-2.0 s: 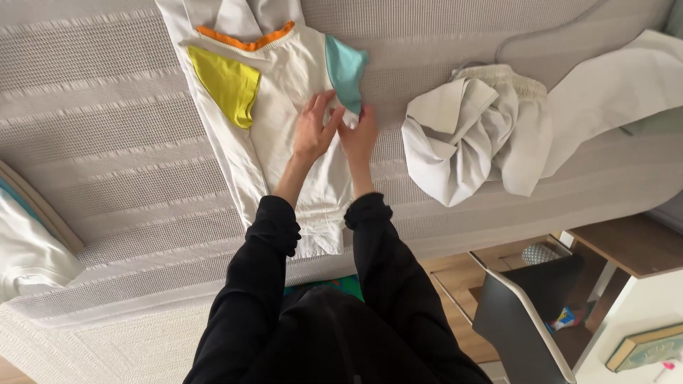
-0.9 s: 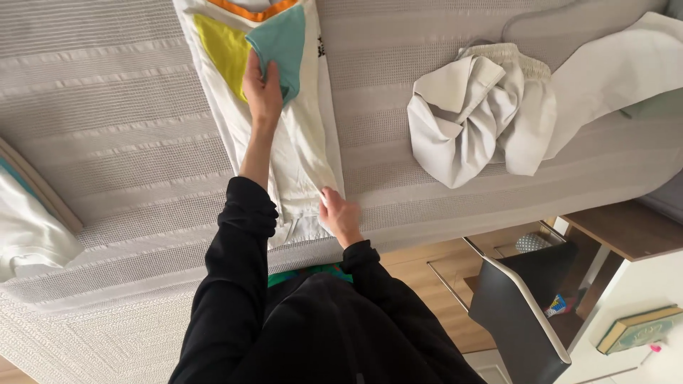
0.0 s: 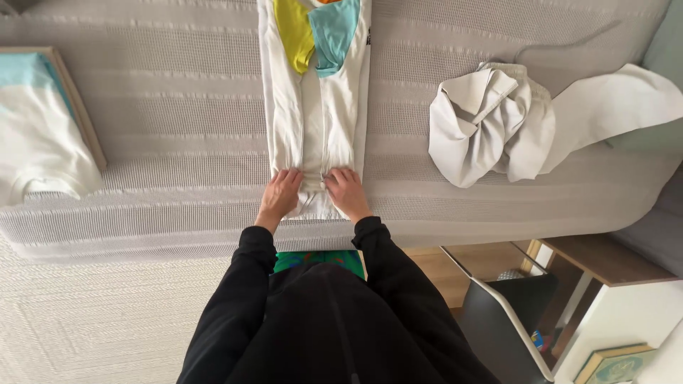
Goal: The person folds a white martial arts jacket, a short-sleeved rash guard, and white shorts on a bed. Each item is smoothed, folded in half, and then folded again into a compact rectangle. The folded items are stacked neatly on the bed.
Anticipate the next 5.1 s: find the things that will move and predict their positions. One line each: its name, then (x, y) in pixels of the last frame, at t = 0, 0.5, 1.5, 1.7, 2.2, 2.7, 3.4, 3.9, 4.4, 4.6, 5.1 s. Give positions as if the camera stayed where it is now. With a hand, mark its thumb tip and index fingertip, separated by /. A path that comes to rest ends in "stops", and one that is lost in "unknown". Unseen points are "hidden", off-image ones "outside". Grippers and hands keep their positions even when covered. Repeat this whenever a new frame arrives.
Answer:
white T-shirt with orange collar and colored sleeves: (315, 91) (305, 101) (310, 99) (312, 88) (318, 59) (314, 29) (323, 36) (316, 85) (317, 91) (318, 81) outside
left hand: (293, 188)/(300, 178) (298, 181)/(298, 172) (286, 149)/(301, 129) (292, 139)/(300, 123) (305, 118)/(284, 87) (285, 87)/(283, 78) (293, 93)/(293, 89) (286, 167)/(291, 150) (293, 122)/(285, 127) (301, 121)/(292, 124) (296, 98)/(298, 84)
right hand: (325, 187)/(328, 182) (332, 184)/(329, 180) (342, 153)/(336, 133) (338, 139)/(336, 124) (351, 108)/(364, 96) (350, 93)/(358, 87) (362, 98)/(366, 85) (358, 152)/(356, 142) (348, 123)/(357, 123) (347, 120)/(356, 121) (359, 94)/(356, 103)

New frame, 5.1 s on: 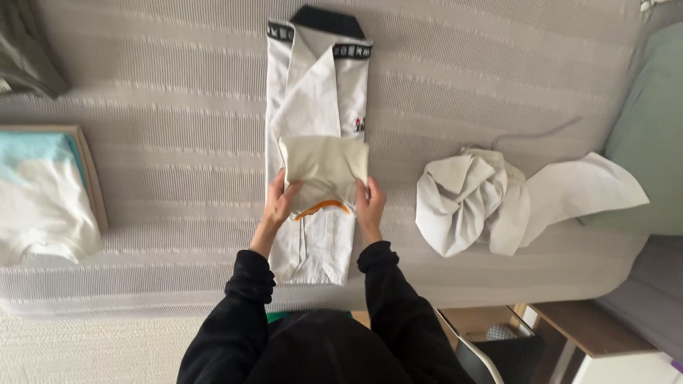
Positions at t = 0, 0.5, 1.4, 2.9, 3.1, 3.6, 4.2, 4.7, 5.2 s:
white T-shirt with orange collar and colored sleeves: (323, 173) (318, 50) outside (402, 362) stops
white drawstring pants: (499, 201) (499, 201) (499, 201) (413, 199) (383, 182) (373, 192) (354, 208) (364, 228) (356, 224)
left hand: (301, 183)/(303, 170) (304, 99)/(295, 93) (311, 94)/(305, 70) (354, 206)/(351, 199) (373, 245)/(370, 218) (342, 236)/(356, 200) (360, 284)/(376, 220) outside/(408, 347) (428, 373)/(368, 306)
right hand: (359, 180)/(356, 187) (344, 104)/(354, 101) (315, 91)/(317, 65) (361, 257)/(372, 261) (413, 214)/(427, 193) (406, 338)/(395, 328) (440, 280)/(430, 265) (503, 370)/(519, 348) outside/(460, 370)

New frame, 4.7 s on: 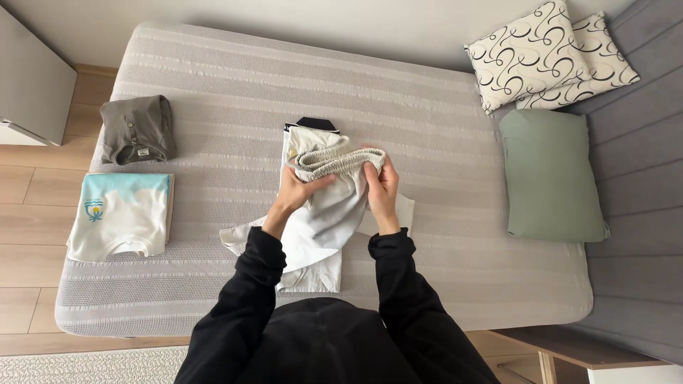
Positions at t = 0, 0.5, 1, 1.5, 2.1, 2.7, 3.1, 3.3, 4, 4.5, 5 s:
white drawstring pants: (329, 203) (325, 196) (315, 186) (309, 165) (327, 208) (330, 198) (329, 187) (329, 181) (328, 177) stops
left hand: (336, 183)/(328, 161) (341, 180)/(311, 146) (314, 168)/(296, 145) (272, 151)/(262, 132) (279, 183)/(303, 197) (292, 181)/(309, 190) (297, 173)/(295, 187) (296, 159)/(302, 176) (292, 161)/(286, 155) (295, 170)/(291, 136) (289, 169)/(288, 162)
right hand: (364, 164)/(363, 150) (341, 172)/(347, 163) (328, 213)/(337, 216) (355, 198)/(348, 198) (370, 182)/(363, 181) (361, 181)/(360, 179) (385, 174)/(383, 168) (382, 168)/(375, 166) (377, 155)/(377, 154) (364, 172)/(371, 144) (363, 163)/(367, 164)

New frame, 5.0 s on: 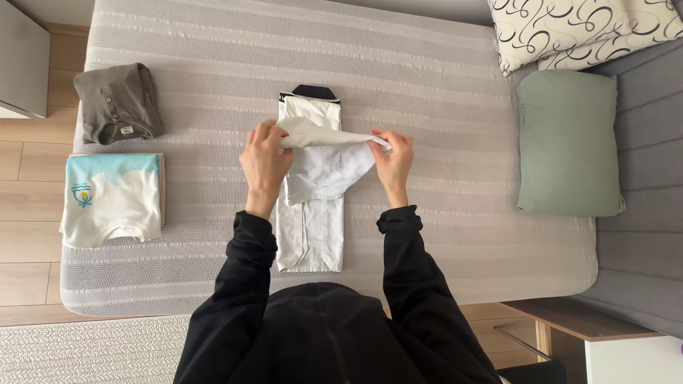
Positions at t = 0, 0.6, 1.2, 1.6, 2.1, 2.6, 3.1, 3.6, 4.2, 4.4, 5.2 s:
white drawstring pants: (326, 158) (322, 138) (311, 155) (306, 205) (301, 203) (307, 211) (301, 191) (301, 191) (303, 198) (303, 214) (303, 215)
left hand: (287, 145)/(286, 139) (293, 115)/(284, 113) (284, 198)/(276, 193) (274, 271)/(275, 257) (296, 249)/(292, 225) (293, 217)/(274, 208) (281, 195)/(274, 197) (285, 211)/(268, 209) (280, 251)/(284, 241) (280, 266)/(283, 259) (287, 245)/(267, 239)
right hand: (369, 140)/(372, 141) (365, 118)/(363, 119) (351, 191)/(349, 192) (333, 248)/(330, 244) (310, 189)/(309, 182) (311, 195)/(311, 183) (304, 164)/(305, 153) (319, 213)/(316, 193) (324, 242)/(319, 238) (327, 257)/(334, 260) (329, 225)/(331, 228)

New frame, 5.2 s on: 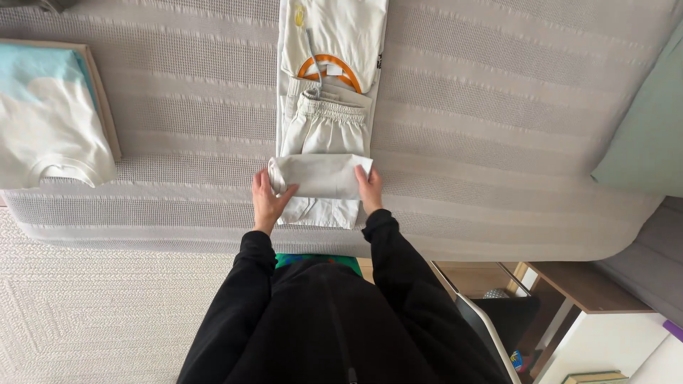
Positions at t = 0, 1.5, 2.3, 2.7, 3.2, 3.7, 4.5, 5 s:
white drawstring pants: (323, 147) (318, 149) (328, 107) (332, 109) (328, 103) (329, 113) (345, 75) (342, 30)
left hand: (298, 187)/(273, 172) (290, 186)/(301, 164) (328, 115)/(324, 87) (312, 114)/(291, 87) (300, 117)/(285, 90) (291, 135)/(279, 138) (302, 83)/(285, 68) outside/(287, 15)
right hand: (357, 167)/(357, 168) (341, 194)/(340, 177) (334, 110)/(342, 86) (354, 140)/(369, 141) (344, 124)/(363, 137) (340, 130)/(332, 139) (373, 87)/(389, 78) (381, 26)/(391, 16)

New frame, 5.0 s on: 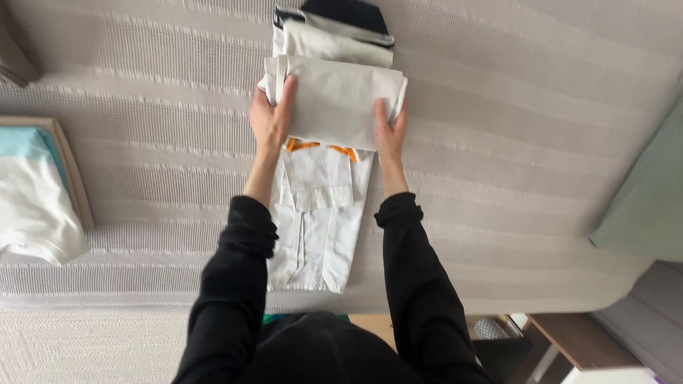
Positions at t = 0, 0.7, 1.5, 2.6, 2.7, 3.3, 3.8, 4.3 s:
white martial arts jacket with black collar: (318, 192) (318, 192) (320, 184) (323, 181) (323, 183) (324, 177) (321, 167) (326, 184)
left hand: (298, 77)/(278, 85) (279, 155)/(261, 145) (259, 251)/(262, 237) (288, 198)/(272, 180) (296, 195)/(290, 175) (298, 179)/(273, 163) (278, 211)/(287, 184) (281, 203)/(275, 199)
right hand: (377, 101)/(388, 89) (379, 159)/(391, 153) (359, 254)/(360, 240) (365, 210)/(368, 192) (352, 219)/(356, 191) (360, 187)/(379, 172) (356, 218)/(345, 199) (364, 216)/(368, 213)

